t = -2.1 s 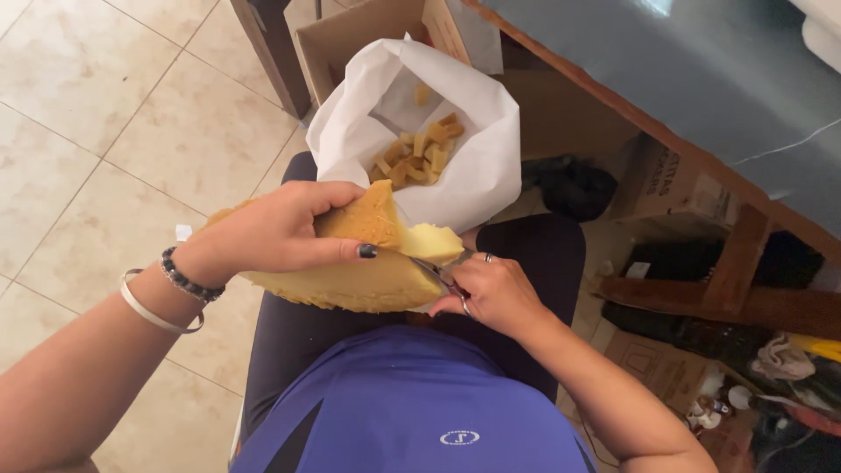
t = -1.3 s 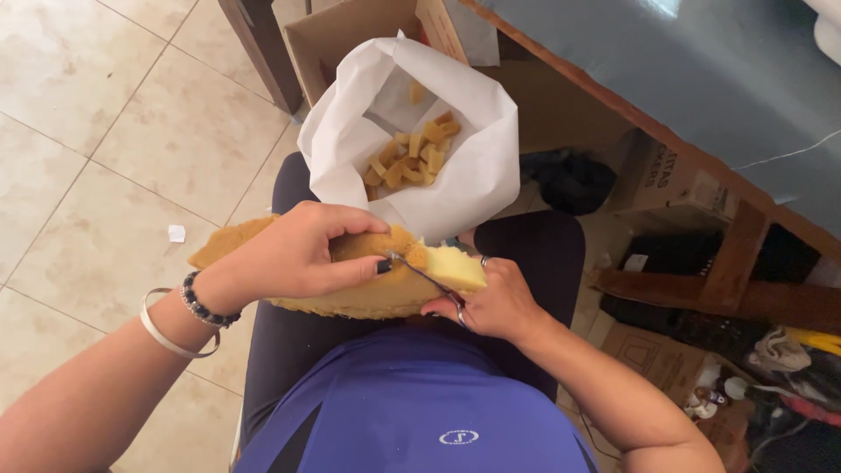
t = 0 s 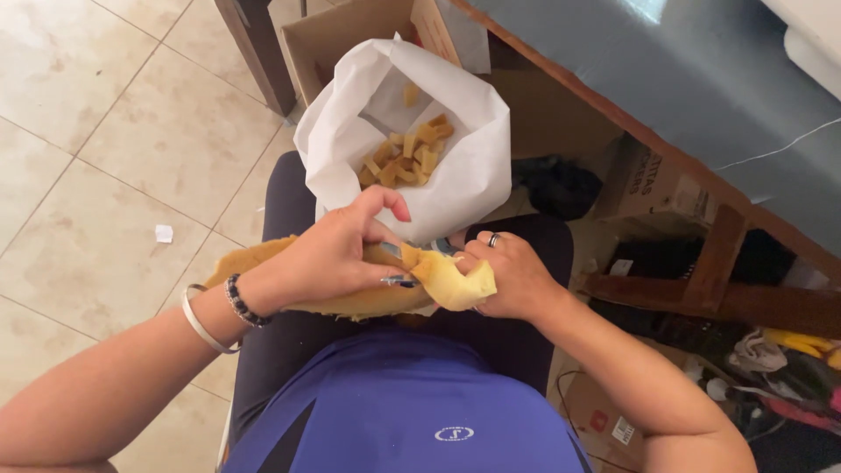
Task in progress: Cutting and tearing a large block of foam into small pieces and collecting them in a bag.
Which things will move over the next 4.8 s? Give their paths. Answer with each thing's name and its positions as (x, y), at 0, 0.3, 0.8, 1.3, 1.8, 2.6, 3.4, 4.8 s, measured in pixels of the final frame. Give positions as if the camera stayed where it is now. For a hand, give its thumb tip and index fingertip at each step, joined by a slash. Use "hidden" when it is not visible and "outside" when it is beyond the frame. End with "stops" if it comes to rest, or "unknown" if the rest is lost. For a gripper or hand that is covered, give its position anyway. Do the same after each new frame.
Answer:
large yellow foam block: (348, 286) (349, 282) (372, 233) hidden hidden outside stops
metal scissors: (407, 269) (440, 272) (506, 260) (500, 258) (492, 263) (445, 194) (434, 225) (432, 218)
pale yellow foam strip: (449, 280) (415, 147) (391, 175) (391, 175) (411, 182) (369, 154) (372, 154) (369, 176)
left hand: (398, 280)/(405, 220) (394, 278)/(411, 210) (322, 293)/(380, 193) unknown
right hand: (449, 289)/(473, 279) (442, 308)/(481, 286) (478, 292)/(493, 266) (473, 285)/(473, 288) (469, 286)/(468, 282) (443, 227)/(445, 239) (418, 246)/(427, 253) (417, 245)/(429, 262)

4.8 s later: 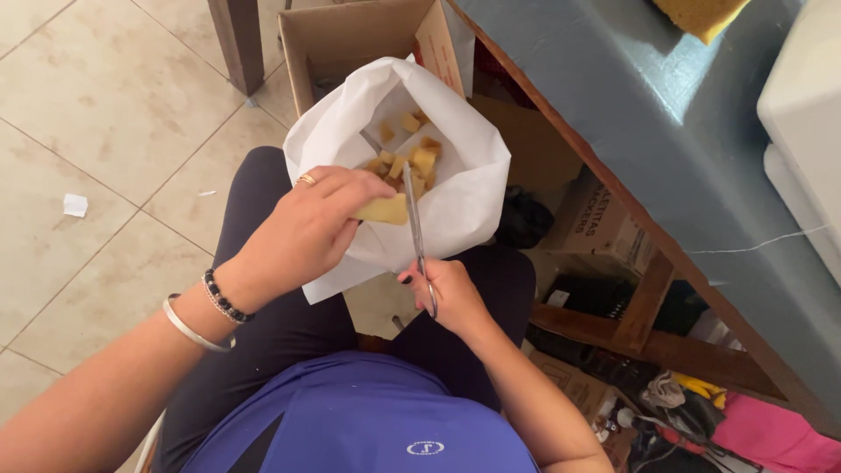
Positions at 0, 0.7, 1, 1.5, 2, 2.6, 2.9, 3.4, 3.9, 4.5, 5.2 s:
large yellow foam block: (699, 13) (699, 13) (699, 13) (699, 13) (699, 13) (699, 13) (699, 13) (699, 13) (699, 13) (699, 13) outside
metal scissors: (419, 247) (411, 259) (426, 236) (409, 258) (409, 254) (408, 252) (416, 251) (409, 254) (402, 265) (462, 298) (504, 321)
pale yellow foam strip: (381, 208) (368, 215) (362, 219) (380, 221) (389, 209) (396, 208) (386, 201) (394, 206) (403, 220) hidden hidden
right hand: (401, 273)/(410, 291) (410, 292)/(406, 301) (413, 276)/(415, 286) (396, 286)/(406, 297) (391, 284)/(395, 294) (390, 283)/(398, 294) (399, 282)/(400, 295) (389, 275)/(403, 303) (391, 295)/(392, 305) (438, 310)/(426, 312) (476, 339)/(469, 342)

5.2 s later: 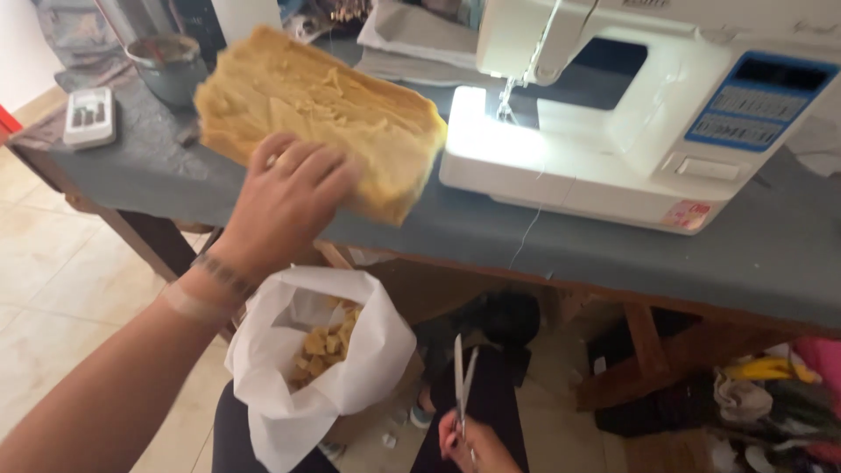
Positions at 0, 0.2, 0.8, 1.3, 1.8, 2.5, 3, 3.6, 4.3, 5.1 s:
large yellow foam block: (322, 121) (265, 238) (302, 335) (238, 295) (182, 254) (213, 260) (225, 289) (266, 298) (257, 425) (281, 407)
metal scissors: (461, 405) (465, 385) (392, 354) (350, 314) (334, 400) (339, 370) (331, 374) (366, 371) (370, 425) (368, 404)
orange-brown foam strip: hidden hidden hidden hidden hidden hidden hidden hidden (309, 387) (324, 371)
left hand: (326, 188)/(351, 177) (271, 333)/(296, 329) (185, 417)/(178, 389) (306, 417)/(306, 363) (301, 344)/(287, 311) (318, 356)/(306, 328) (328, 380)/(322, 359) (253, 468)/(256, 435) (270, 398)/(246, 371) (275, 387)/(261, 363)
right hand: (445, 435)/(442, 443) (447, 413)/(427, 400) (362, 390)/(365, 362) (318, 358)/(328, 326) (321, 430)/(347, 388) (328, 398)/(352, 396) (324, 403)/(340, 373) (361, 400)/(397, 391) outside/(387, 402) (395, 458)/(409, 387)

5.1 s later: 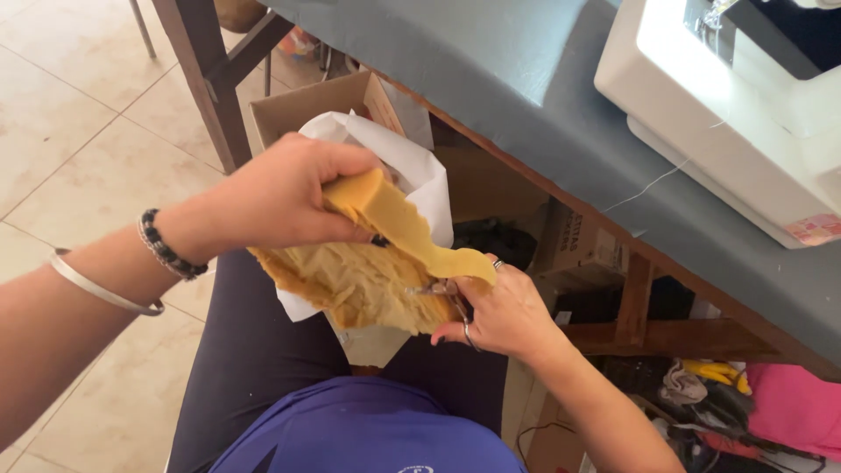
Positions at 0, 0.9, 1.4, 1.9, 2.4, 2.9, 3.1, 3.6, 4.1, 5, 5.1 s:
large yellow foam block: (357, 260) (358, 255) (368, 274) (354, 272) (295, 198) (306, 222) (327, 249) (283, 238) (301, 164) outside outside
metal scissors: (442, 289) (448, 271) (439, 263) (494, 195) (561, 113) (524, 6) (524, 6) (524, 6) (524, 6) (537, 20) (532, 24)
orange-brown foam strip: (427, 243) (451, 252) (460, 269) (449, 266) (392, 140) (403, 159) (416, 187) (444, 313) (532, 289) (416, 178) (406, 188)
left hand: (368, 239)/(361, 208) (386, 225)/(396, 187) (405, 252)/(397, 190) (398, 247)/(392, 200) (317, 152)/(294, 133) (369, 178)/(323, 148) (386, 227)/(354, 177) (387, 270)/(378, 305) (267, 107)/(206, 100) (414, 183)/(429, 158) (397, 193)/(414, 166)
right hand: (433, 343)/(461, 285) (441, 300)/(477, 284) (434, 311)/(467, 268) (436, 294)/(472, 288) (527, 150)/(561, 144) (402, 212)/(408, 129) (402, 231)/(453, 190) (442, 308)/(491, 315) (509, 284)/(531, 260) (561, 19)/(546, 30) (562, 23)/(554, 11)

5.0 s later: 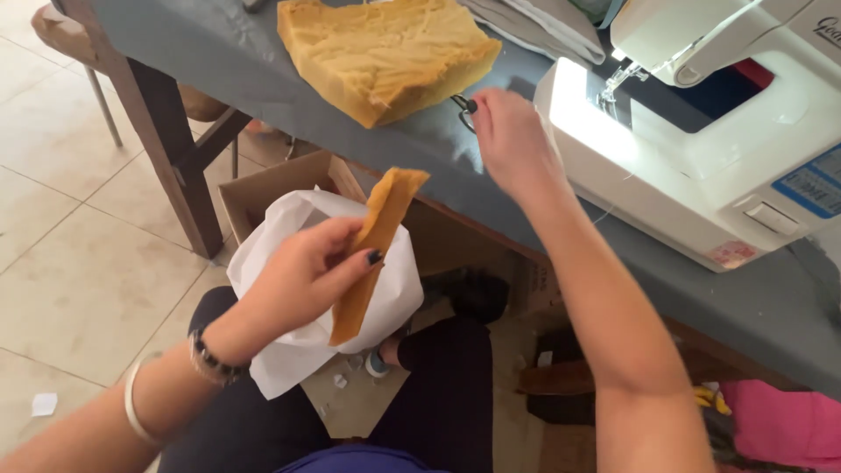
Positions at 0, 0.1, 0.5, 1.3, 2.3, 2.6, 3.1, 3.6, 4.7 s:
metal scissors: (464, 109) (464, 108) (481, 147) (517, 208) (352, 319) (343, 336) (355, 329) (356, 319) (348, 327)
orange-brown foam strip: (372, 252) (363, 262) (290, 300) (444, 135) (290, 303) (300, 307) (287, 294) (285, 286) (302, 290)
left hand: (370, 257)/(382, 232) (354, 268)/(370, 241) (292, 301)/(304, 276) (404, 158)/(398, 165) (275, 317)/(283, 310) (284, 323)/(292, 313) (264, 304)/(273, 298) (269, 276)/(276, 282) (293, 290)/(296, 288)
right hand: (482, 110)/(473, 116) (487, 108)/(480, 98) (494, 172)/(499, 141) (538, 250)/(549, 238) (342, 350)/(347, 364) (334, 358)/(339, 367) (348, 354)/(356, 371) (348, 353)/(360, 364) (343, 352)/(349, 367)

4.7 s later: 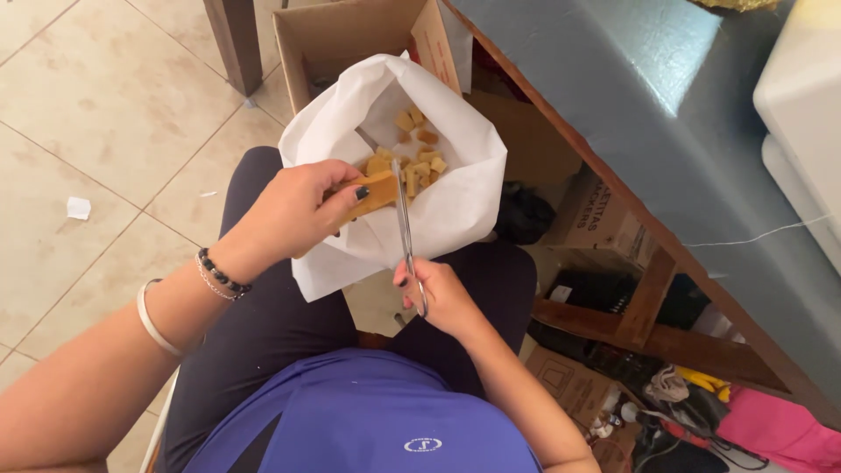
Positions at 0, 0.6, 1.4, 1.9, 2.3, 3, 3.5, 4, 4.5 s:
metal scissors: (406, 243) (403, 264) (400, 267) (401, 264) (408, 241) (396, 261) stops
orange-brown foam strip: (368, 194) (368, 202) (357, 205) (359, 199) (357, 206) (355, 180) (362, 181) (367, 189) (382, 192)
left hand: (358, 194)/(360, 189) (369, 205)/(361, 187) (357, 217)/(370, 185) (358, 218)/(361, 171) (354, 224)/(352, 184) (349, 199)/(350, 167) (350, 199)/(352, 174) (357, 203)/(356, 177) (367, 197)/(369, 184)
right hand: (397, 273)/(397, 285) (398, 291)/(392, 304) (391, 300)/(391, 298) (397, 288)/(385, 296) (398, 269)/(394, 282) (387, 287)/(380, 293) (389, 284)/(386, 293) stops

